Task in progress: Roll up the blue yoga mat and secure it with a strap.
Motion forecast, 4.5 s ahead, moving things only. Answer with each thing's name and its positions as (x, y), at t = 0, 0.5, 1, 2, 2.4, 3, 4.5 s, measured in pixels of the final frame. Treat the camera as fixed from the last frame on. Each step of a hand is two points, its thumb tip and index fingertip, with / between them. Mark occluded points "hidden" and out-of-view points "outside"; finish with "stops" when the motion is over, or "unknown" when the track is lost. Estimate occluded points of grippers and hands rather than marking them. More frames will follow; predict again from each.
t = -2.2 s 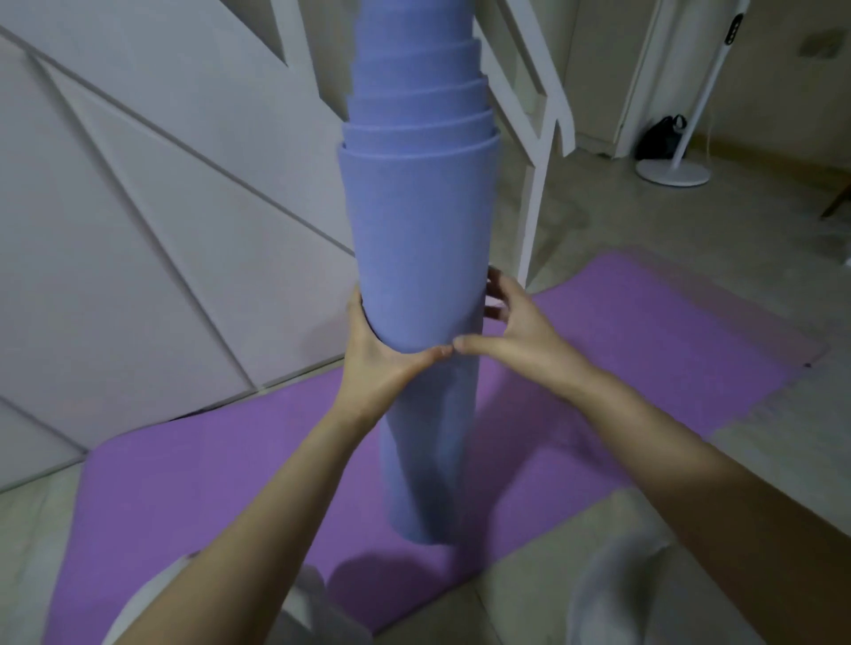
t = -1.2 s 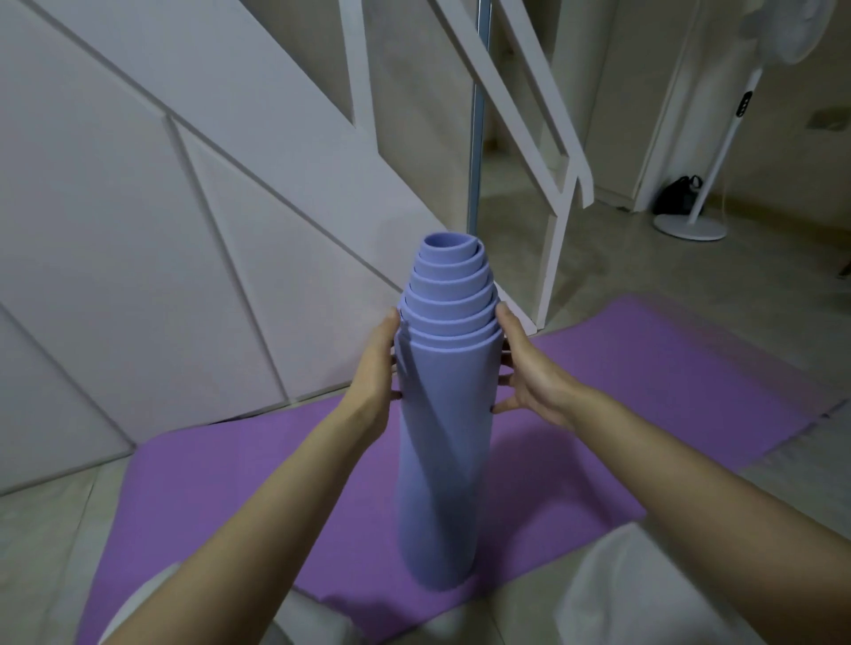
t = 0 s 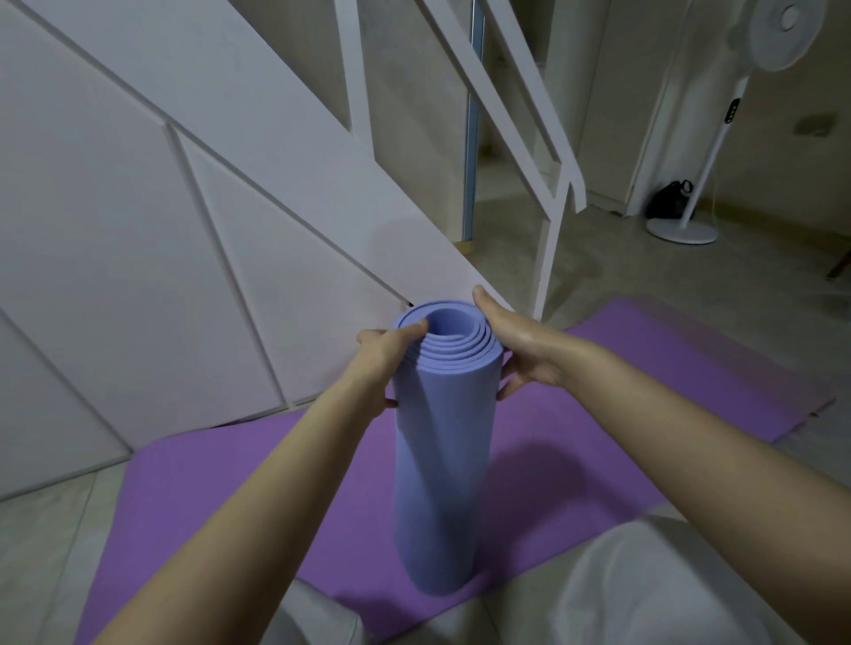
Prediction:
blue yoga mat: (444, 446) (440, 446) (438, 458) (423, 449) (405, 460) (379, 464) (174, 606)
left hand: (426, 321)/(400, 336) (420, 319)/(415, 335) (392, 347)/(396, 378) (411, 370)/(393, 323) (396, 375)/(377, 345) (342, 366)/(331, 386) (126, 556)/(92, 528)
right hand: (472, 290)/(458, 330) (469, 328)/(467, 341) (473, 350)/(479, 335) (428, 381)/(414, 309) (412, 375)/(388, 301) (354, 386)/(334, 360) (144, 534)/(110, 500)

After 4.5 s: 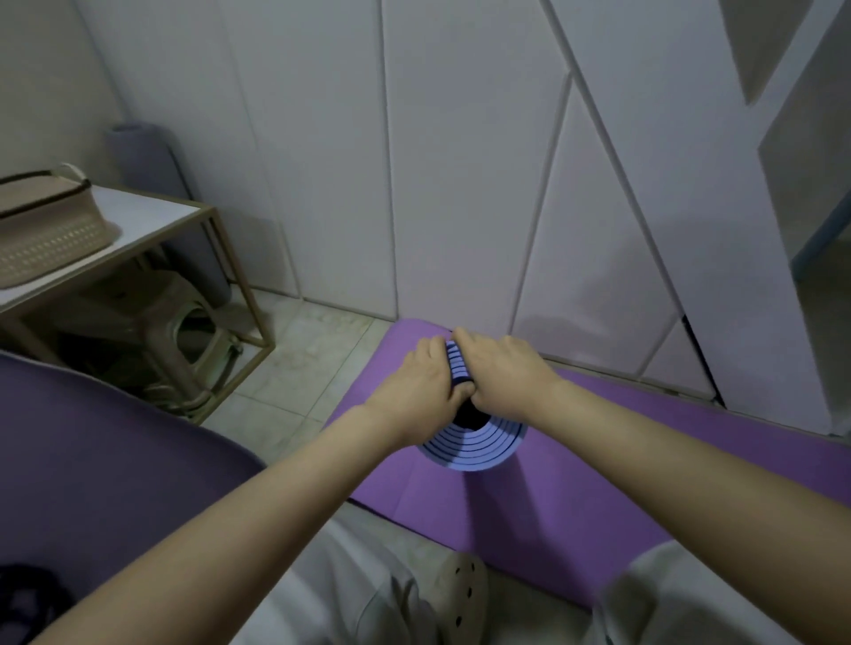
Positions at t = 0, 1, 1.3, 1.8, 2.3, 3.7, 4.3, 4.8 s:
blue yoga mat: (472, 428) (361, 425) (335, 423) (267, 450) (275, 460) (370, 463) (369, 482) (397, 433)
black elastic strap: (29, 598) (29, 598) (29, 598) (29, 598) (29, 611) (325, 387) (334, 413) (415, 345)
left hand: (467, 379)/(450, 350) (336, 383)/(329, 341) (312, 378)/(293, 337) (104, 597)/(93, 555) (73, 600)/(102, 557) (350, 435)/(358, 397) (365, 461)/(395, 421) (394, 401)/(415, 360)
right hand: (473, 373)/(462, 340) (380, 404)/(365, 359) (336, 372)/(330, 352) (270, 410)/(258, 386) (279, 424)/(264, 399) (358, 423)/(364, 394) (379, 409)/(374, 408) (413, 314)/(442, 349)

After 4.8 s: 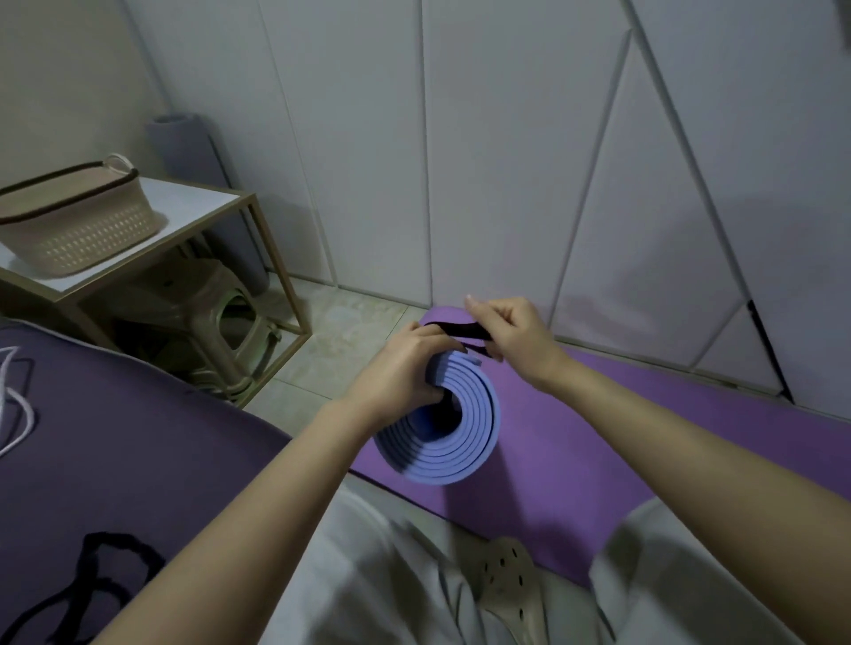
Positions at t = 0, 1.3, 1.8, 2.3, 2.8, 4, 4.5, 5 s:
blue yoga mat: (441, 423) (494, 362) (495, 359) (497, 347) (495, 339) (494, 321) stops
black elastic strap: (460, 331) (536, 302) (516, 289) (494, 299) (489, 275) (499, 285) (507, 284) (494, 292)
left hand: (438, 390)/(460, 347) (495, 333)/(494, 287) (487, 318)/(482, 284) (497, 295)/(480, 262) (466, 246)/(470, 252) (447, 292)/(447, 291) (462, 296)/(465, 294) (444, 312)/(446, 312)
right hand: (460, 297)/(492, 335) (534, 294)/(532, 315) (534, 283)/(558, 308) (496, 371)/(493, 308) (517, 338)/(509, 295) (508, 303)/(539, 283) (514, 299)/(542, 279) (506, 290)/(549, 281)

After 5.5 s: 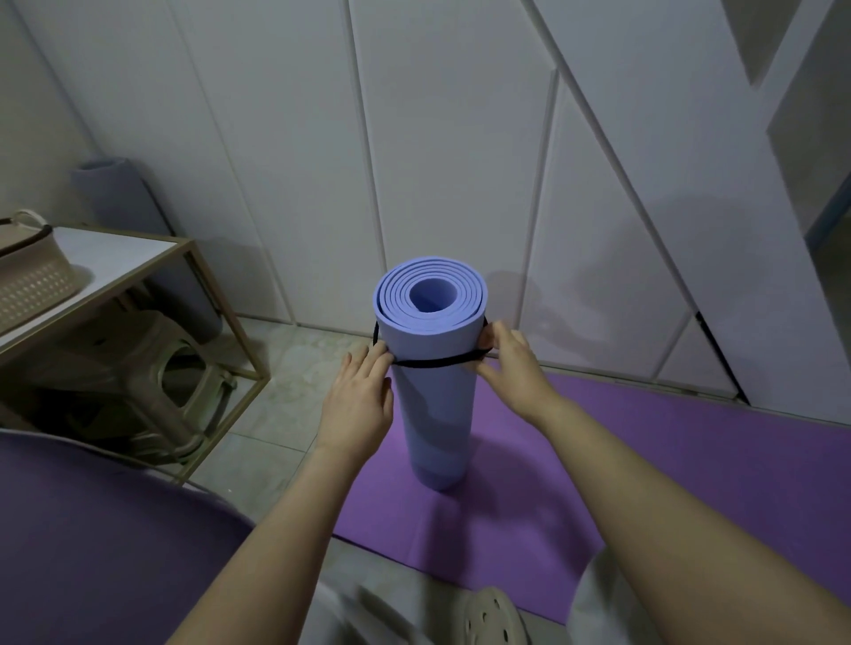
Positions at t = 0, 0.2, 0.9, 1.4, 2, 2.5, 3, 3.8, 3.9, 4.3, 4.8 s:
blue yoga mat: (435, 375) (437, 379) (514, 432) stops
black elastic strap: (436, 362) (435, 384) (496, 410) (550, 432) (547, 420) (544, 424) (564, 443) (538, 435) (536, 447) (524, 496) (519, 476)
left hand: (381, 382)/(391, 350) (376, 389)/(394, 365) (437, 365)/(445, 389) (471, 384)/(450, 379) (475, 379)/(476, 395) (457, 399)/(467, 398) (487, 367)/(495, 394) (467, 399)/(472, 415) (466, 409)/(470, 424) (463, 450)/(464, 464) (460, 445)/(464, 455)
right hand: (467, 362)/(476, 348) (486, 383)/(479, 372) (557, 376)/(542, 376) (590, 400)/(589, 397) (578, 398)/(571, 394) (586, 401)/(585, 407) (591, 392)/(601, 402) (573, 407)/(573, 409) (573, 418)/(575, 422) (565, 462)/(568, 473) (562, 448)/(562, 452)

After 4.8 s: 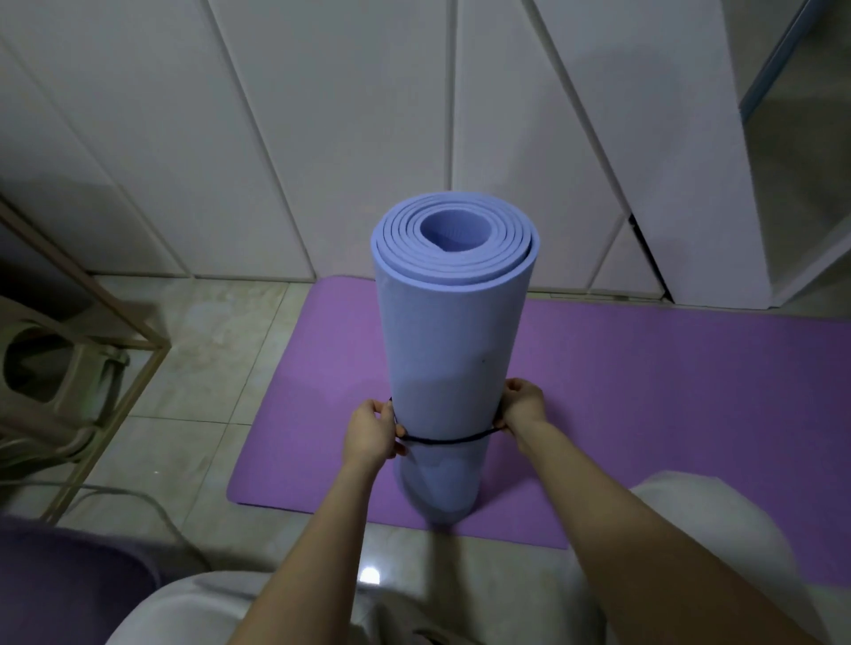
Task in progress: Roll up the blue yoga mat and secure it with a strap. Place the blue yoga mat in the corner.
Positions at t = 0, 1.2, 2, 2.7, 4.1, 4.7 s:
blue yoga mat: (449, 359) (449, 359) (452, 403) (456, 418) (69, 394) (52, 420)
black elastic strap: (448, 440) (451, 467) (458, 504) (458, 504) (57, 510) (40, 530)
left hand: (386, 404)/(390, 417) (393, 396)/(408, 382) (406, 256)/(388, 216) (472, 348)/(464, 316) outside outside
right hand: (498, 389)/(497, 396) (493, 421)/(481, 432) (450, 351)/(468, 223) (501, 349)/(505, 239) (97, 475)/(25, 424) (26, 428)/outside

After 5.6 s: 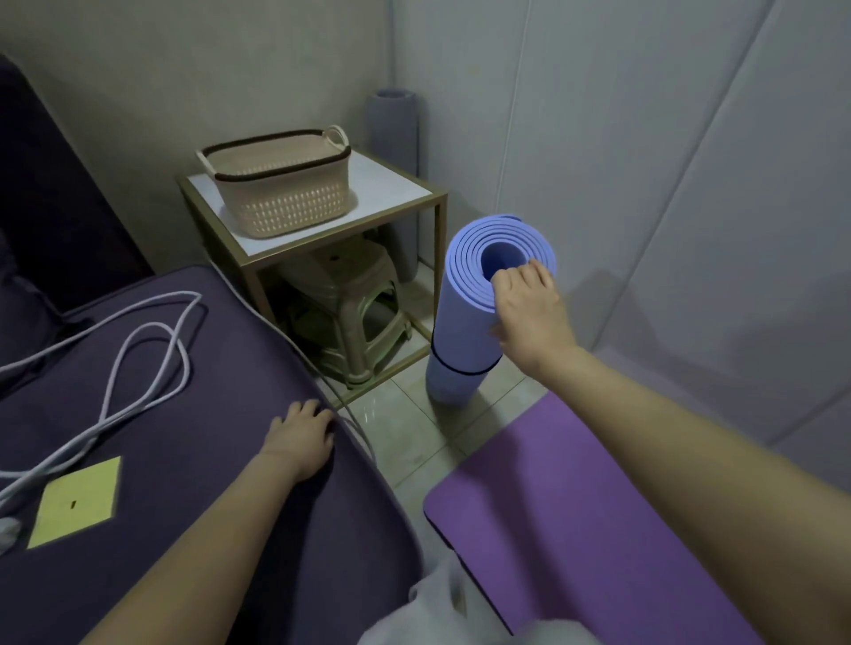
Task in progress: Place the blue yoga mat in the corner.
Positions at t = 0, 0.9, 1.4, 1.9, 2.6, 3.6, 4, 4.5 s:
blue yoga mat: (479, 309) (480, 240) (479, 227) (498, 198) (498, 179) (442, 113) (431, 121) (432, 125)
black elastic strap: (461, 370) (468, 303) (465, 289) (479, 254) (483, 225) (437, 157) (429, 164) (429, 168)
left hand: (333, 425)/(334, 405) (309, 415)/(319, 402) (318, 379)/(325, 376) (395, 213)/(409, 195) (403, 201)/(410, 193) (382, 165)/(383, 155) stops
right hand: (501, 326)/(503, 295) (485, 246)/(491, 221) (496, 245)/(499, 218) (525, 220)/(524, 189) (514, 175)/(516, 161) (447, 111)/(447, 104) (440, 121)/(435, 112) (444, 131)/(438, 116)

